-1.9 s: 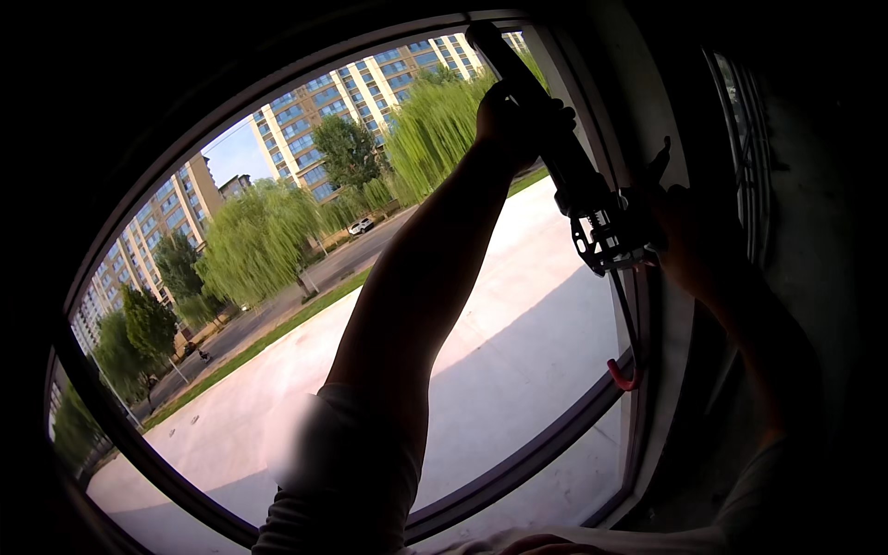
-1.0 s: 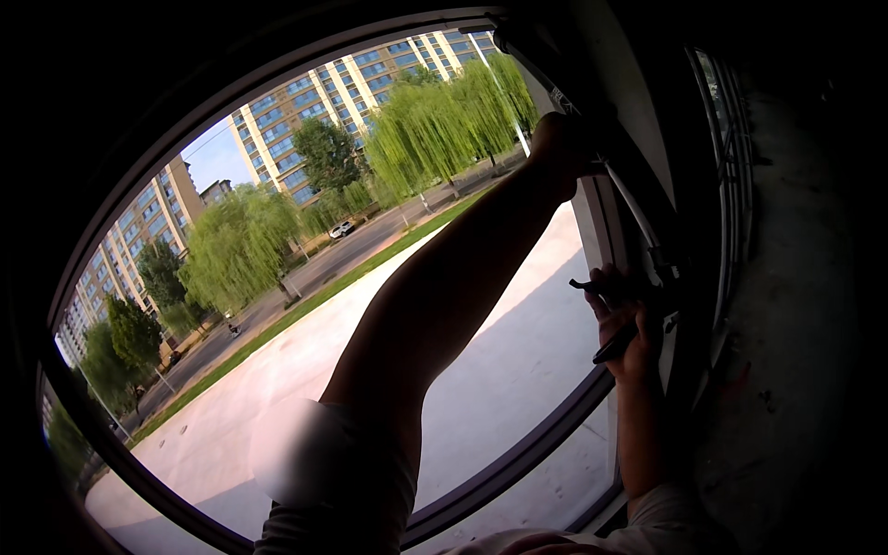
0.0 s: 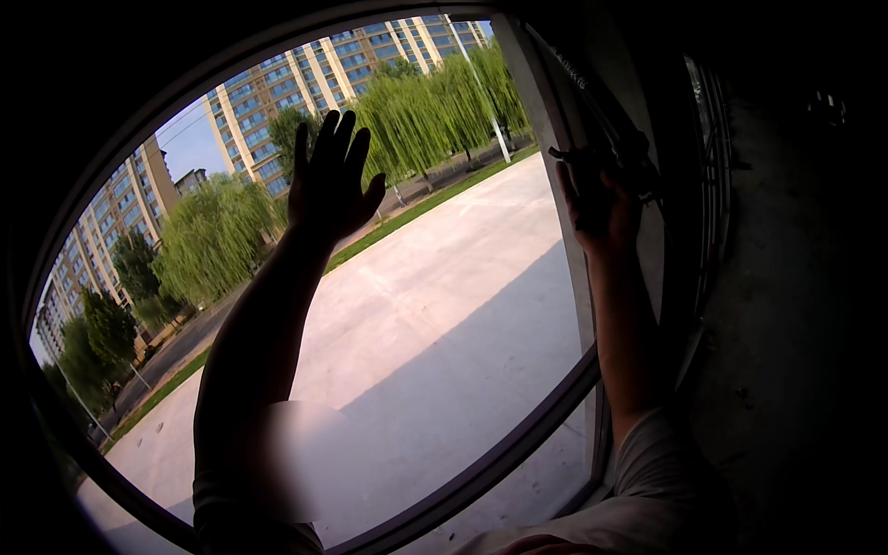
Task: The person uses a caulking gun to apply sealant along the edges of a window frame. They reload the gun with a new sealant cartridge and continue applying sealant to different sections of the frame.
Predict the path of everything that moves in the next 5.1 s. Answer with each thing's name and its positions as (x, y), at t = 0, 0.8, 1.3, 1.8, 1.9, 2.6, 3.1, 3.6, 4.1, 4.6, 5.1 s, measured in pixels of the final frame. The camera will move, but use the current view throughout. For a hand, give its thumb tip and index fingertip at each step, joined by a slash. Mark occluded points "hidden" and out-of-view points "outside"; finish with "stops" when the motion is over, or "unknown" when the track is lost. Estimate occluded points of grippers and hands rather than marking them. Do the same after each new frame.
black caulking gun with red hook: (608, 114) (612, 118) (572, 150) (547, 176) (540, 180) (547, 156) (579, 214) (689, 200) (656, 99) (663, 86) (666, 91)
left hand: (377, 173)/(364, 128) (387, 171)/(374, 126) (432, 155)/(398, 135) (531, 101)/(522, 121) (519, 105)/(515, 126) (513, 94)/(504, 111) (524, 142)/(522, 150) (490, 190)/(460, 143) (365, 199)/(348, 162) (418, 195)/(402, 164) (438, 205)/(425, 174)
right hand: (606, 168)/(598, 151) (630, 172)/(606, 162) (576, 222)/(559, 232) (534, 261)/(519, 276) (525, 268)/(498, 260) (636, 261)/(585, 249) (648, 359)/(618, 314) (691, 354)/(700, 290) (670, 164)/(671, 136) (675, 129)/(672, 113) (674, 120)/(671, 113)

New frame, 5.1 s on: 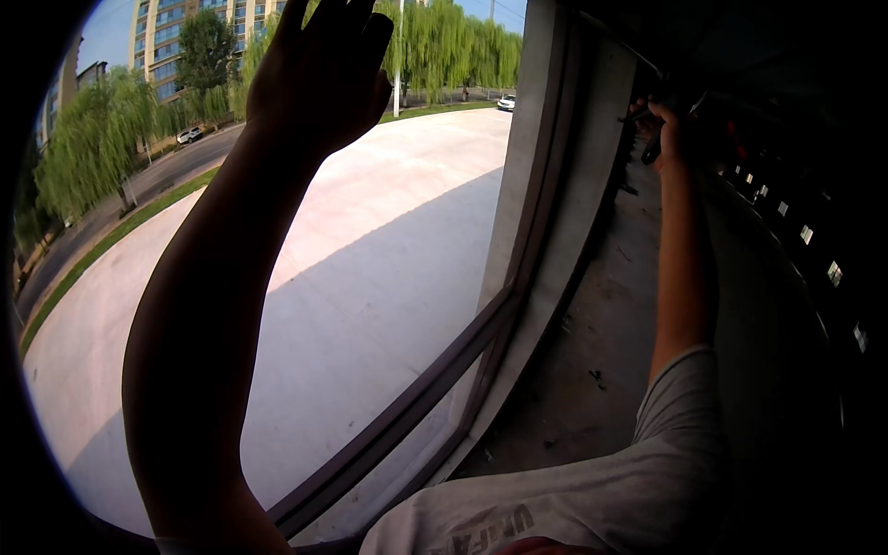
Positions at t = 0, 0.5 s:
left hand: (375, 64)/(381, 16) (348, 75)/(344, 31)

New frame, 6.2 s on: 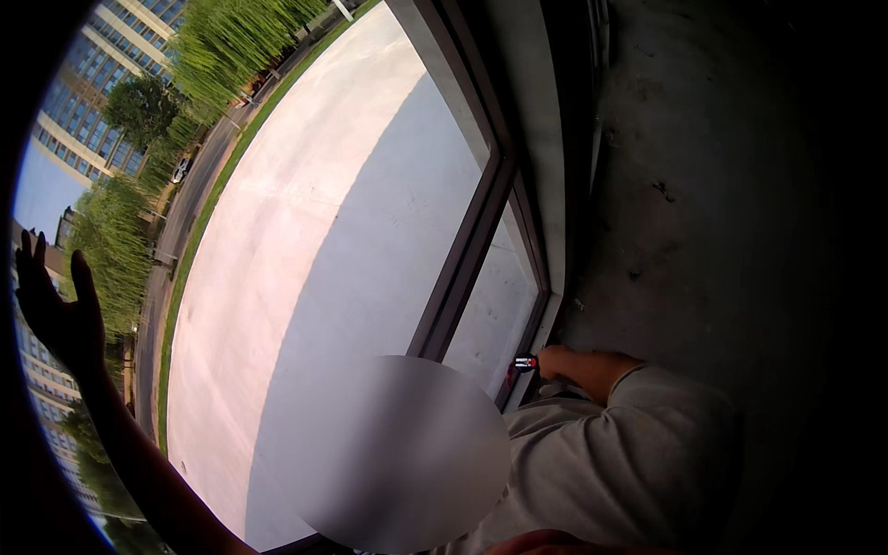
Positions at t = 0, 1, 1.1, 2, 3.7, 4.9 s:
black caulking gun with red hook: (524, 366) (564, 337) (578, 324) (529, 326) (499, 360) (450, 449)
left hand: (68, 252)/(32, 231) (118, 312)/(79, 272) (236, 292)/(208, 257) (433, 522)/(438, 526) unknown
right hand: (545, 374)/(548, 368) (579, 352)/(583, 347) (594, 343)/(599, 339) (550, 331)/(550, 323) (526, 356)/(523, 348) (468, 441)/(466, 440)

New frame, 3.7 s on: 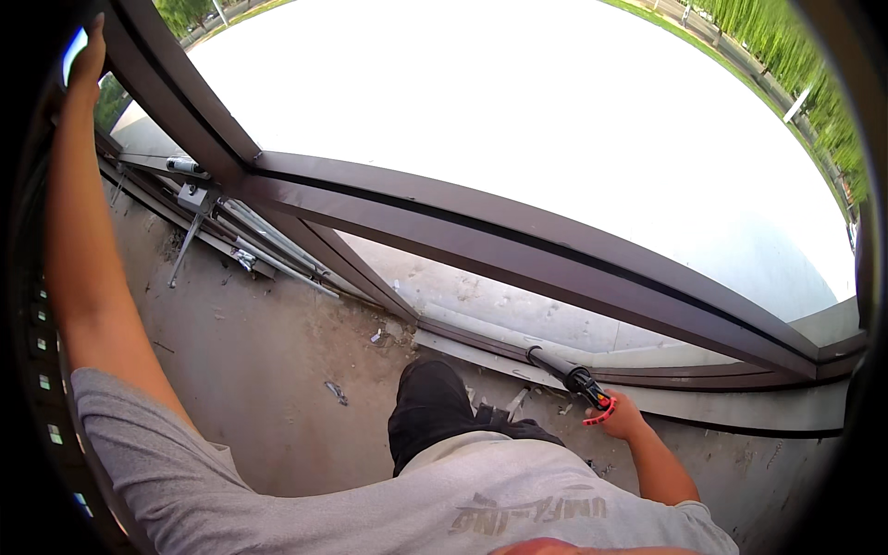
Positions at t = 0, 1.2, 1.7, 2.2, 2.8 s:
black caulking gun with red hook: (574, 377) (441, 351) (335, 338) (367, 348) (250, 258)
right hand: (589, 416)/(596, 407) (466, 381)/(467, 376) (344, 370)/(353, 338) (372, 397)/(371, 355) (567, 409)/(571, 399)

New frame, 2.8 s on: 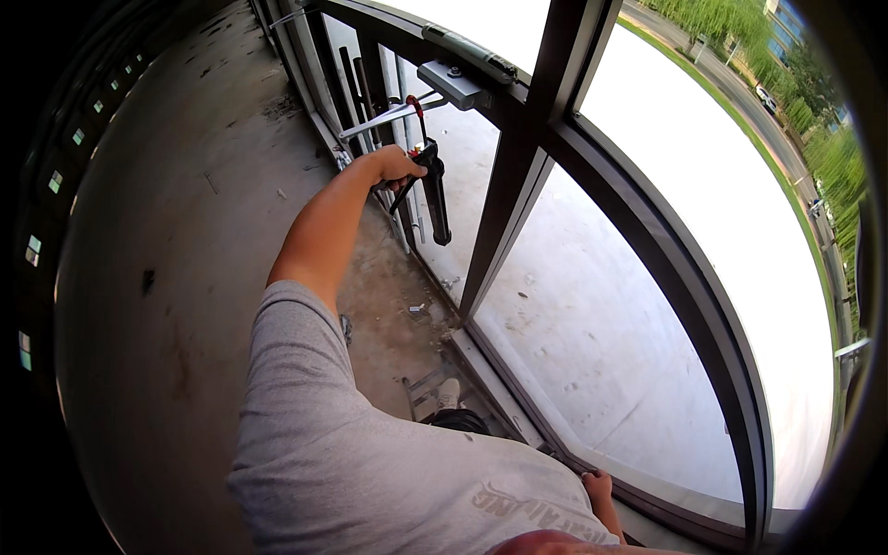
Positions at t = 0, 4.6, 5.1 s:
right hand: (584, 473)/(587, 467) (600, 252)/(591, 255) (611, 189)/(587, 198)

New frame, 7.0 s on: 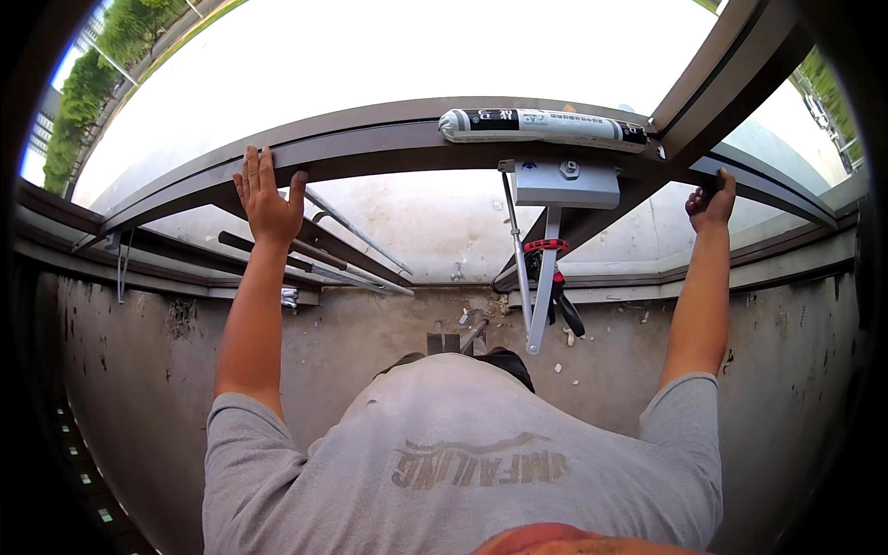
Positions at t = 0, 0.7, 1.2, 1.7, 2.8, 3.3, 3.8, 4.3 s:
black caulking gun with red hook: (541, 282) (541, 282) (541, 282) (541, 282) (541, 282) (546, 257) (644, 332) outside
left hand: (300, 171)/(266, 148) (299, 174)/(266, 150) (297, 190)/(272, 156) (326, 193)/(327, 155) (320, 191)/(310, 143) (324, 193)/(312, 145) (329, 195)/(317, 144) (334, 211)/(320, 156)
right hand: (721, 166)/(709, 185) (724, 171)/(711, 188) (695, 224)/(683, 235) (494, 460)/(487, 468) (587, 345)/(599, 350) (577, 284)/(593, 276) (680, 364)/(684, 367) outside

